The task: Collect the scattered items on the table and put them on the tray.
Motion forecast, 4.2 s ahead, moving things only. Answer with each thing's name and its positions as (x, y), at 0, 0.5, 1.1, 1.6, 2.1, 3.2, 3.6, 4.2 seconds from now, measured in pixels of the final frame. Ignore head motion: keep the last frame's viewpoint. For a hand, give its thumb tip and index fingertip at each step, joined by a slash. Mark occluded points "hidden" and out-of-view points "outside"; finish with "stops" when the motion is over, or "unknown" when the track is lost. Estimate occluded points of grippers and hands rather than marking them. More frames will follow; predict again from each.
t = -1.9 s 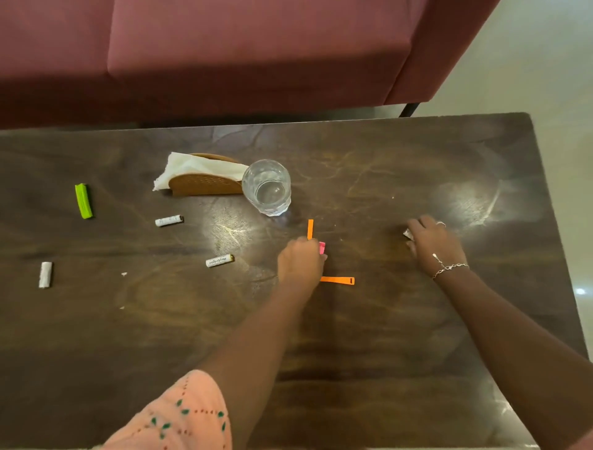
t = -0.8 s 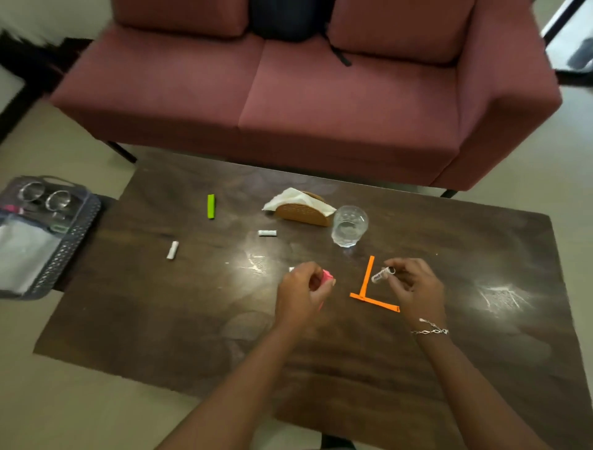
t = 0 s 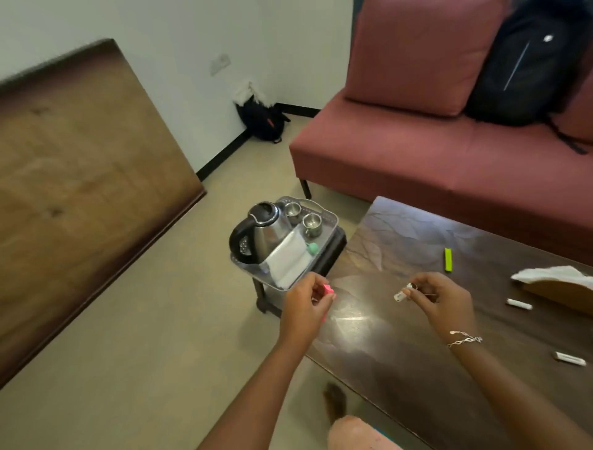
pink clip: (328, 292) (271, 230) (277, 184) (293, 221) (293, 221) (299, 221) stops
white battery: (403, 293) (328, 242) (316, 232) (316, 237) (317, 241) stops
left hand: (329, 291)/(326, 286) (273, 229)/(273, 223) (276, 177)/(279, 177) (292, 218)/(296, 218) (290, 217)/(296, 220) (365, 240)/(367, 247) (511, 314)/(497, 318) outside
right hand: (402, 291)/(405, 285) (325, 240)/(328, 236) (317, 230)/(318, 228) (315, 243)/(316, 237) (319, 243)/(319, 239) (420, 298)/(418, 299) (587, 390)/(584, 391) outside

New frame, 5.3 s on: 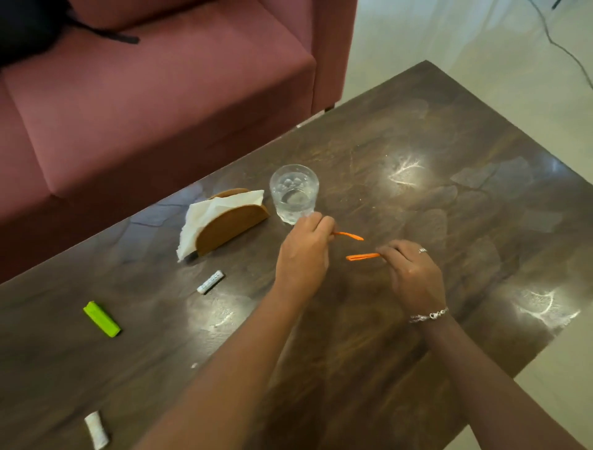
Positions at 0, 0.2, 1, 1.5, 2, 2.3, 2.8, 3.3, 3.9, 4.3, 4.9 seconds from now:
orange bag clip: (345, 235) (280, 276) outside outside outside outside outside stops
orange bag clip: (367, 256) (321, 271) outside outside outside outside outside outside stops
left hand: (330, 234)/(328, 237) (259, 279)/(262, 281) outside outside outside outside outside outside outside (164, 353)/(162, 341) (206, 279)/(202, 266)
right hand: (392, 251)/(381, 248) (349, 266)/(338, 262) outside outside outside outside outside outside (179, 394)/(184, 387) (277, 306)/(282, 307) (283, 287)/(287, 290)

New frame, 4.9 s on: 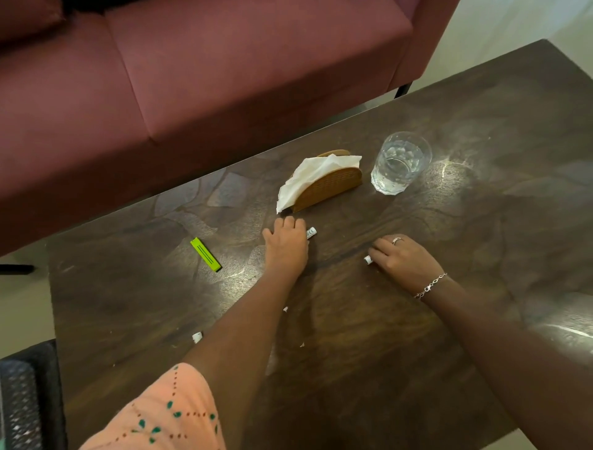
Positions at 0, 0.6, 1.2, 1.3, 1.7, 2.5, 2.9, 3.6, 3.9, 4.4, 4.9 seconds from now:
white battery: (309, 234) (281, 248) (26, 391) outside outside outside outside outside hidden hidden hidden
white battery: (371, 259) (350, 248) (139, 343) (76, 382) outside hidden hidden (8, 394) stops
white battery: (197, 338) (197, 338) (197, 338) (197, 338) (197, 338) (197, 338) (197, 338) (197, 338) (197, 338) (199, 340) (181, 344)
left hand: (304, 234)/(300, 221) (273, 258)/(268, 255) (6, 411)/(9, 395) outside outside outside outside (46, 411)/(51, 398) (147, 372)/(145, 374) (204, 334)/(192, 342) (177, 341)/(175, 340)
right hand: (377, 253)/(377, 257) (364, 246)/(351, 245) (98, 370)/(98, 355) (23, 419)/(28, 402) outside outside/(1, 415) (18, 425)/outside (171, 354)/(174, 352) (244, 293)/(237, 291) (205, 266)/(219, 250) (200, 264)/(211, 252)

